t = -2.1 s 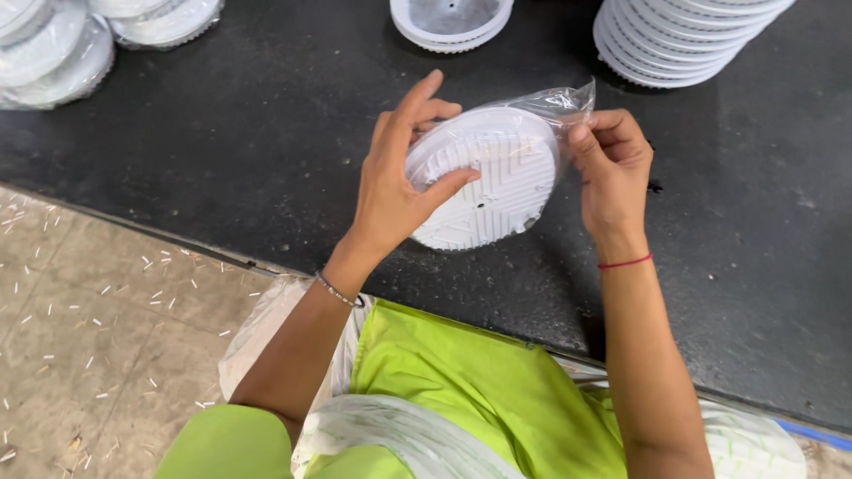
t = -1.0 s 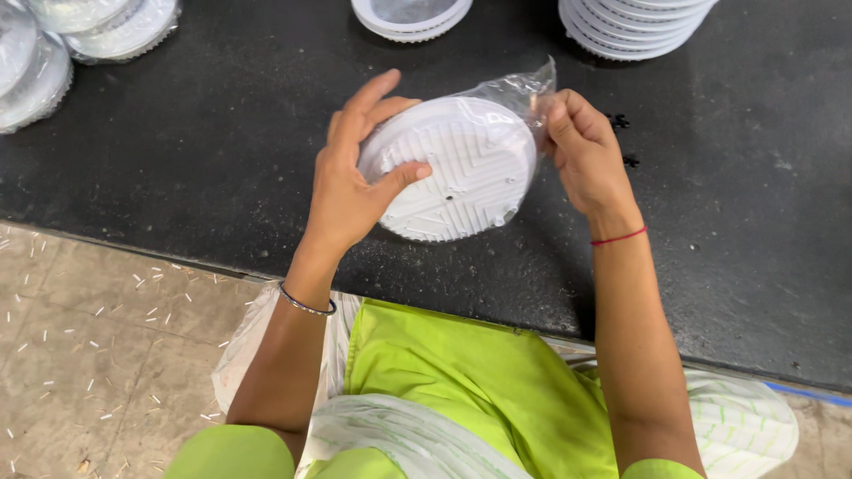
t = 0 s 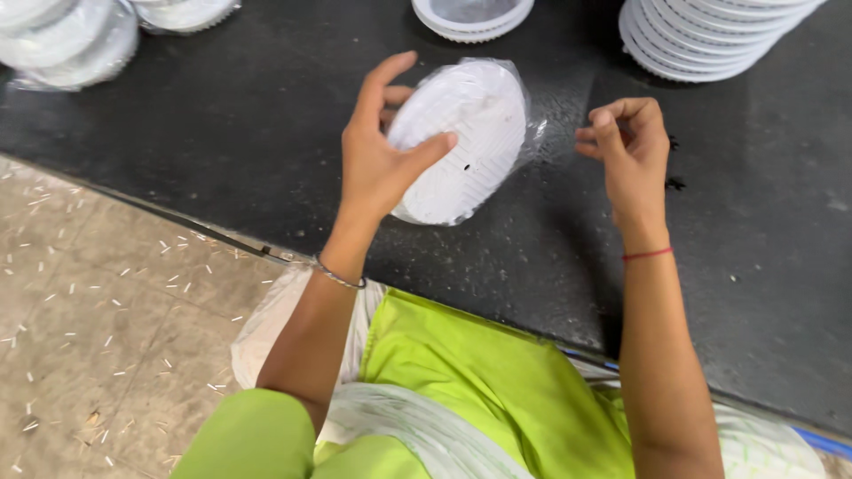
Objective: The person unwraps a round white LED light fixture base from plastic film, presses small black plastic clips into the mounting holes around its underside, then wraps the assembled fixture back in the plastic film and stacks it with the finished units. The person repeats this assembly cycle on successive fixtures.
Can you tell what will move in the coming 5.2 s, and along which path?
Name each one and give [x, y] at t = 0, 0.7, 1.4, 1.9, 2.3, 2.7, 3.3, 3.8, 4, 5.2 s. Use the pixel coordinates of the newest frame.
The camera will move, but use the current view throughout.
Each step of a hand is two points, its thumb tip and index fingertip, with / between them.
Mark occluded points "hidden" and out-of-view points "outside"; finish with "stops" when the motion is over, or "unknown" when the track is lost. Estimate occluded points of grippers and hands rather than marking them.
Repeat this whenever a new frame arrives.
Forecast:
white round ribbed fixture base: [459, 142] [497, 151] [493, 156] [489, 155] [485, 159] [474, 164] [463, 161] [465, 164] [457, 151] [476, 162]
white round ribbed fixture base: hidden [535, 160] [536, 163] [543, 163] [542, 160] [528, 167] [515, 164] [524, 165] hidden hidden
clear plastic film bag: [471, 140] [509, 152] [509, 155] [508, 153] [505, 154] [494, 159] [493, 154] [491, 159] [491, 146] [486, 161]
left hand: [452, 146]/[409, 64] [537, 127]/[545, 85] [554, 181]/[561, 117] [537, 198]/[561, 123] [538, 198]/[552, 124] [526, 190]/[527, 114] [517, 178]/[524, 101] [520, 192]/[527, 118] [497, 182]/[510, 113] [566, 209]/[547, 202]
right hand: [595, 113]/[599, 113] [541, 161]/[559, 101] [556, 138]/[563, 139] [573, 127]/[577, 132] [575, 129]/[578, 131] [551, 145]/[559, 119] [579, 128]/[569, 131] [562, 137]/[567, 138] [573, 134]/[572, 134] [585, 125]/[589, 137]

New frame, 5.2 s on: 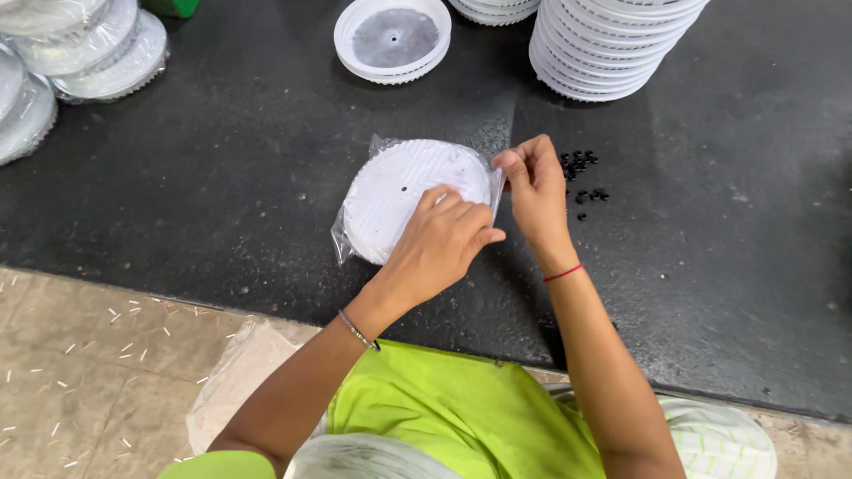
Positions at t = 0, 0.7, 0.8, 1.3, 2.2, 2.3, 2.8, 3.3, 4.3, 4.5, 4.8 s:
white round ribbed fixture base: [414, 197] [404, 193] [406, 190] [410, 201] [410, 201] [410, 201] [410, 201] [410, 201] [410, 201] [417, 190] [432, 170]
white round ribbed fixture base: hidden [415, 212] [415, 212] [415, 212] [415, 212] [415, 212] [415, 212] [415, 212] [420, 202] [426, 203] [437, 183]
clear plastic film bag: [418, 197] [414, 192] [417, 188] [422, 203] [434, 220] [432, 217] [444, 214] [453, 217] [455, 193] [458, 193] [386, 162]
left hand: [499, 233]/[481, 228] [487, 256]/[460, 252] [473, 239]/[445, 235] [501, 300]/[494, 292] [370, 129]/[371, 125] [371, 129]/[373, 125] [378, 131]/[374, 133] [386, 133]/[381, 145] [376, 130]/[368, 148] [372, 125]/[367, 140] [288, 110]/[306, 109]
right hand: [509, 151]/[515, 161] [511, 158]/[515, 165] [517, 153]/[522, 160] [536, 151]/[533, 162] [530, 235]/[505, 236] [522, 253]/[491, 249] [535, 180]/[551, 122] [546, 184]/[536, 205] [507, 185]/[504, 178] [506, 187]/[502, 180] [518, 179]/[513, 172]

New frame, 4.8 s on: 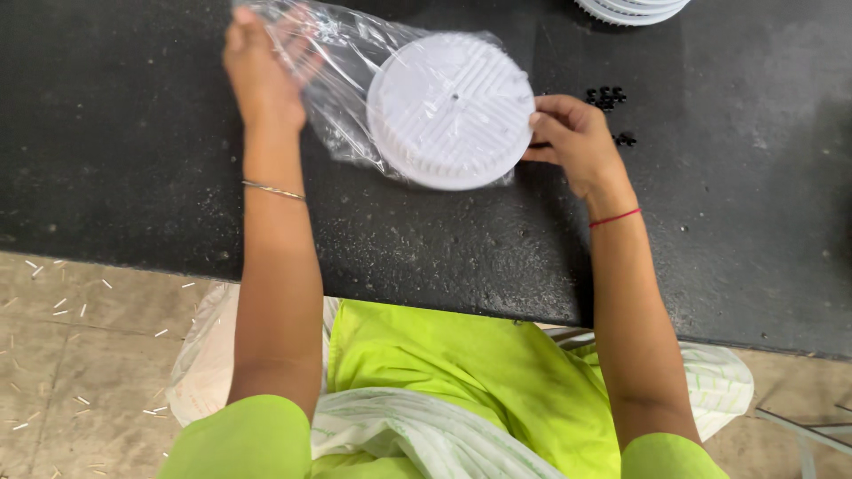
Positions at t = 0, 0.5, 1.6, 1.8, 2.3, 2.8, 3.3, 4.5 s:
white round ribbed fixture base: [451, 106] [471, 79] [482, 80] [482, 86] [481, 90] [481, 77] [477, 103] [477, 103]
white round ribbed fixture base: [449, 121] [465, 98] [480, 94] [482, 101] [479, 105] [477, 93] [474, 116] [474, 116]
clear plastic film bag: [373, 90] [374, 90] [334, 66] [261, 117] hidden hidden hidden hidden
left hand: [246, 14]/[269, 13] [372, 63]/[340, 36] [314, 84]/[291, 62] [220, 150]/[210, 110] [271, 334]/[246, 327] [326, 317]/[328, 300] [303, 336]/[316, 338] [390, 78]/[388, 39]
right hand: [535, 118]/[526, 109] [551, 105]/[536, 95] [552, 108]/[535, 93] [554, 111]/[546, 85] [559, 108]/[547, 85] [550, 115]/[553, 81] [569, 108]/[568, 75] [653, 90]/[651, 74]

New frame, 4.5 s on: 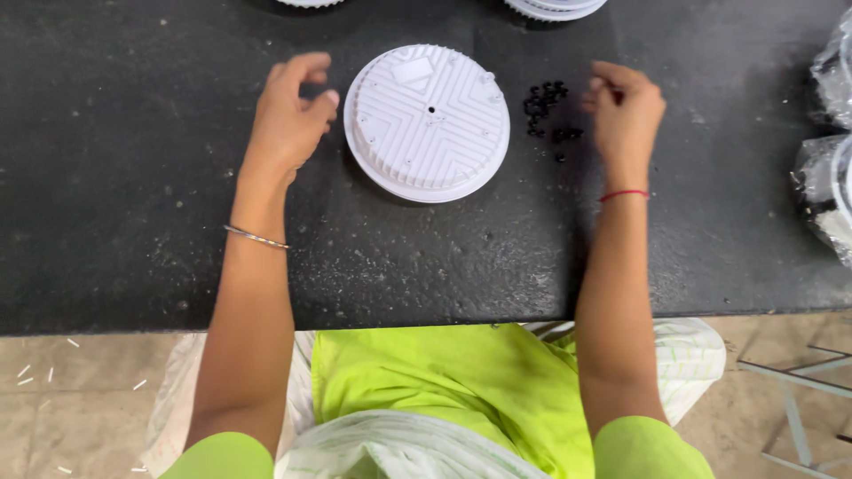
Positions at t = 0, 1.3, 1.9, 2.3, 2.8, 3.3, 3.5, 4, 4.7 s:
small black plastic clip: hidden [565, 103] [445, 99] [440, 106] [440, 107] [441, 106] [441, 106] [438, 107] hidden
left hand: [335, 99]/[327, 60] [326, 72]/[314, 43] [336, 70]/[317, 41] stops
right hand: [594, 80]/[589, 65] [572, 108]/[577, 91] [454, 104]/[444, 87] [449, 107]/[439, 94] [451, 105]/[440, 91] [447, 107]/[439, 95] [447, 107]/[439, 95] [478, 116]/[442, 101] [493, 121]/[447, 116]

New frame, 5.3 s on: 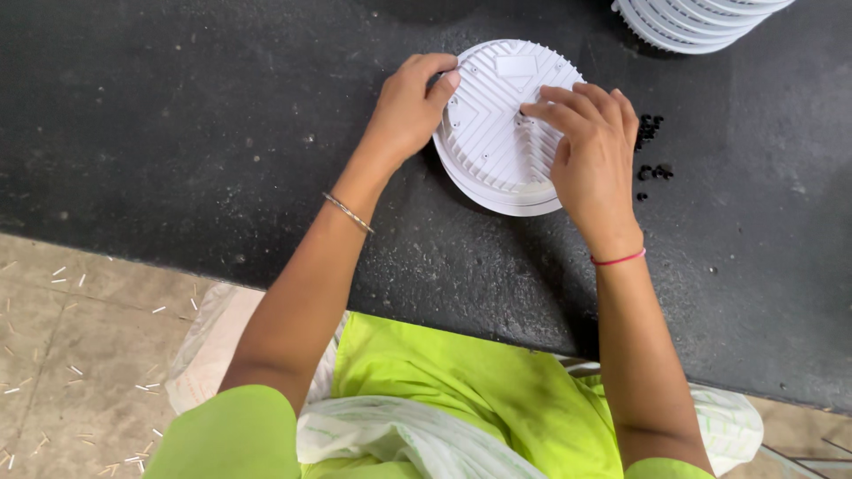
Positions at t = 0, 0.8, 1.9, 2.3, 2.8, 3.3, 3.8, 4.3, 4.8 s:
white round ribbed fixture base: [514, 120] [520, 129] [415, 84] hidden hidden hidden hidden hidden hidden
white round ribbed fixture base: [511, 140] [511, 140] [511, 140] [511, 140] [511, 140] [511, 140] [511, 140] [518, 134] [528, 124]
small black plastic clip: hidden [528, 120] [448, 86] hidden hidden hidden hidden hidden hidden
left hand: [456, 73]/[454, 60] [445, 75]/[445, 54] [347, 7]/outside unknown
right hand: [572, 140]/[529, 111] [616, 126]/[573, 88] [665, 117]/[649, 85] [657, 112]/[641, 82] [672, 110]/[654, 84] [651, 110]/[635, 91] [620, 148]/[610, 115] [594, 156]/[582, 133] [613, 143]/[610, 121]

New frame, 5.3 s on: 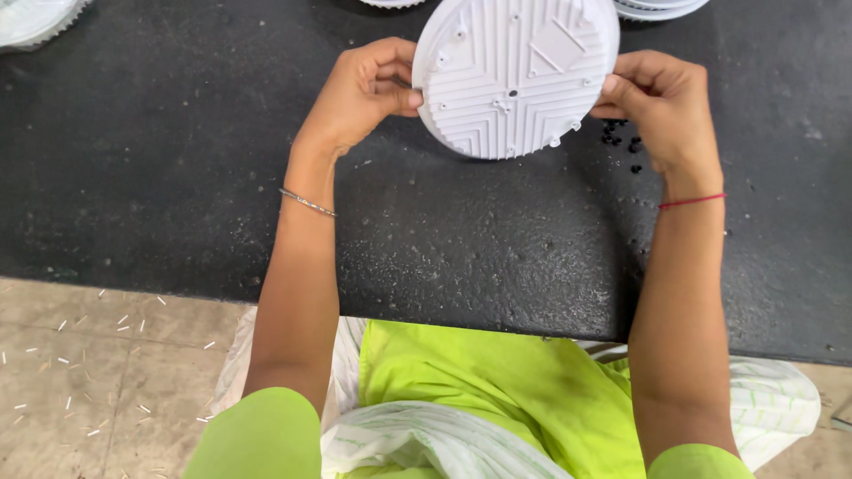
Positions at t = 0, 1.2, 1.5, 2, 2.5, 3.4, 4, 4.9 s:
white round ribbed fixture base: [515, 72] [493, 208] [486, 182] [483, 143] [485, 149] stops
small black plastic clip: hidden hidden hidden hidden hidden [652, 102] [497, 135] [496, 140]
left hand: [422, 97]/[433, 64] [471, 111]/[477, 141] [448, 101]/[458, 116] [413, 82]/[426, 97] [425, 85]/[436, 98] [430, 87]/[435, 97] [438, 92]/[441, 98] [438, 90]/[441, 99]
right hand: [605, 76]/[598, 69] [530, 125]/[515, 121] [628, 64]/[618, 55] [665, 91]/[664, 72] [660, 104]/[661, 86] [659, 109]/[665, 84] [506, 144]/[499, 123] [512, 143]/[502, 123]

